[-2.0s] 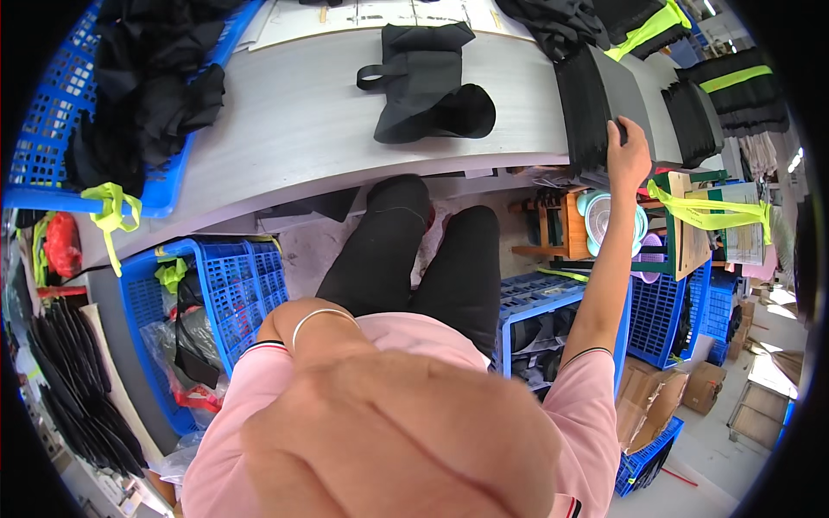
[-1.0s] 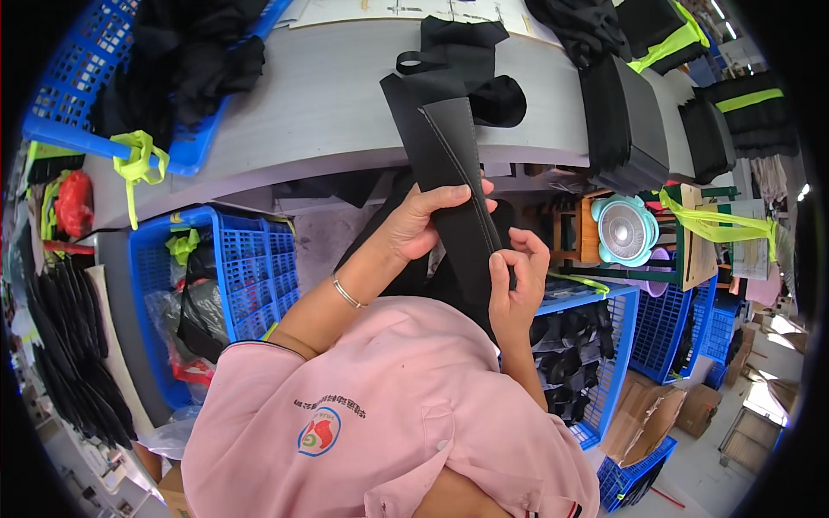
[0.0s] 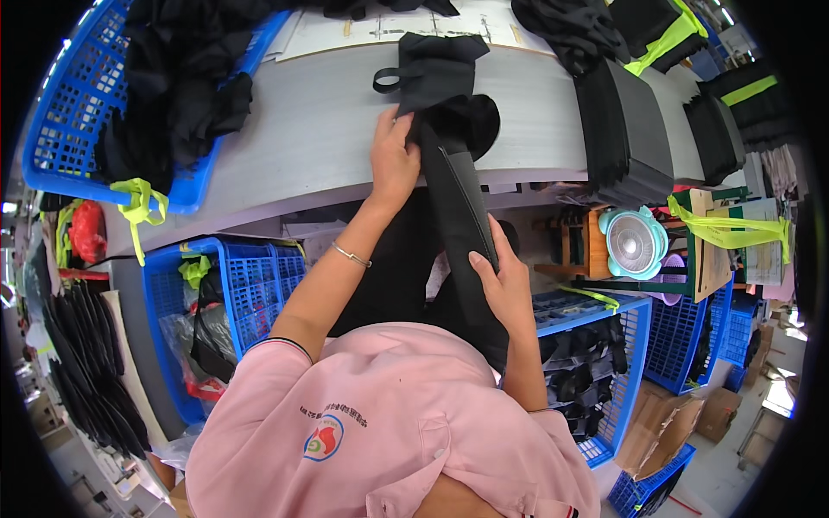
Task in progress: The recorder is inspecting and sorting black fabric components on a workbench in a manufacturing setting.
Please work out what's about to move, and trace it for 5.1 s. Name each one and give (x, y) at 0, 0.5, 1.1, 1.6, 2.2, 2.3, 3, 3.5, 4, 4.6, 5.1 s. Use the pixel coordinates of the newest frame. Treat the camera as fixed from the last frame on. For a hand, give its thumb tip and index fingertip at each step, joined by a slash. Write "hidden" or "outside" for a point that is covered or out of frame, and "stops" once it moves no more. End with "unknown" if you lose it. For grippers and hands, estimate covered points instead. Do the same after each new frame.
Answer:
black fabric pouch with loop: (440, 85) (418, 94) (467, 164) (490, 187) (485, 194) (493, 185) (469, 137) (453, 129) (451, 168) (467, 262) (524, 317)
left hand: (408, 142)/(414, 114) (427, 185)/(452, 176) (453, 269)/(489, 273) (460, 256)/(477, 205) (453, 268)/(475, 218) (454, 265)/(463, 214) (416, 215)/(429, 207) (442, 234)/(448, 248) (401, 223)/(409, 207) (395, 232)/(405, 214) (453, 311)/(464, 282)
right hand: (478, 253)/(489, 219) (463, 235)/(467, 199) (478, 222)/(468, 200) (508, 213)/(491, 192) (504, 213)/(480, 205) (494, 208)/(477, 200) (436, 205)/(437, 189) (428, 200)/(428, 189) (431, 250)/(432, 236) (487, 250)/(485, 235) (531, 285)/(536, 280)

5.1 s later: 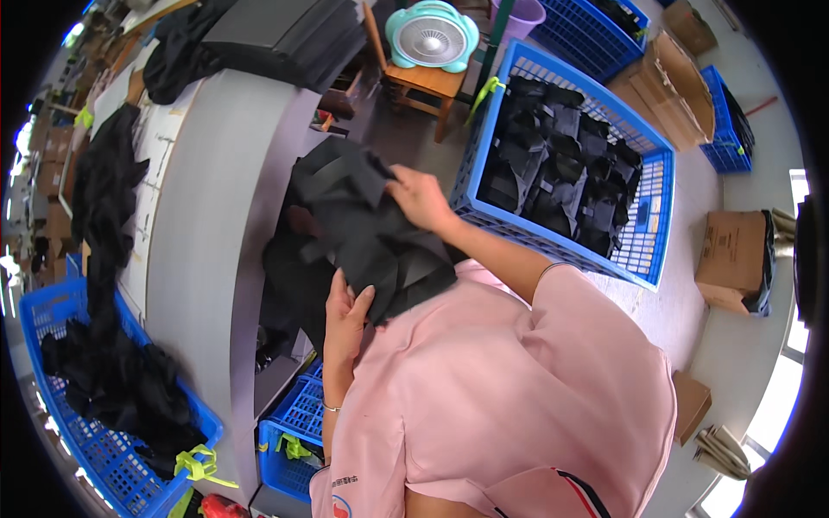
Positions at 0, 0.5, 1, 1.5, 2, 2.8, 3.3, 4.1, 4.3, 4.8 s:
black fabric pouch with loop: (369, 231) (575, 174) hidden hidden hidden hidden hidden hidden hidden hidden
black fabric pouch with loop: hidden hidden hidden (109, 223) (167, 243) (168, 228) (178, 263) (178, 263) (178, 263) (170, 235)
flat black stiffener panel: hidden hidden hidden hidden (245, 18) (256, 6) (253, 162) (268, 285) (272, 252) (251, 269)
left hand: (361, 283)/(348, 256) (352, 289)/(351, 275) (292, 275)/(288, 263) (156, 223)/(140, 222) (214, 264)/(199, 259) (166, 255)/(157, 248) (258, 279)/(237, 283) (259, 274)/(277, 248) (254, 273)/(245, 262) (208, 286)/(187, 272)
right hand: (386, 185)/(387, 175) (602, 165)/(599, 161) (408, 201)/(399, 186) (375, 224)/(367, 216) (324, 160)/(309, 148) (277, 15)/(289, 10) (284, 184)/(275, 171) (312, 274)/(310, 259) (317, 259)/(305, 241) (279, 257)/(271, 251)

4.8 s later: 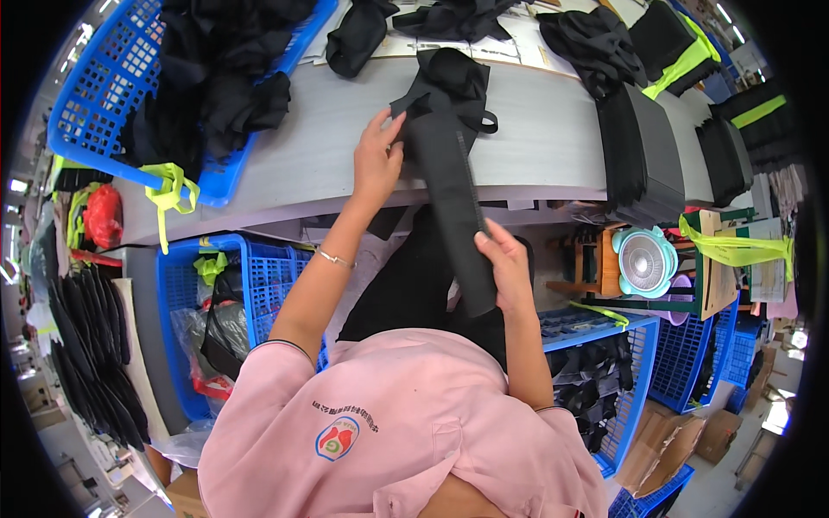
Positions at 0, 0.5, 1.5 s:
black fabric pouch with loop: (447, 93) (482, 130) (519, 186)
flat black stiffener panel: (456, 210) (498, 218) hidden
left hand: (395, 147)/(404, 118) (427, 183)/(468, 161) (496, 275)/(512, 273)
right hand: (478, 237)/(470, 220) (521, 279)/(531, 243) (494, 241)/(497, 244)

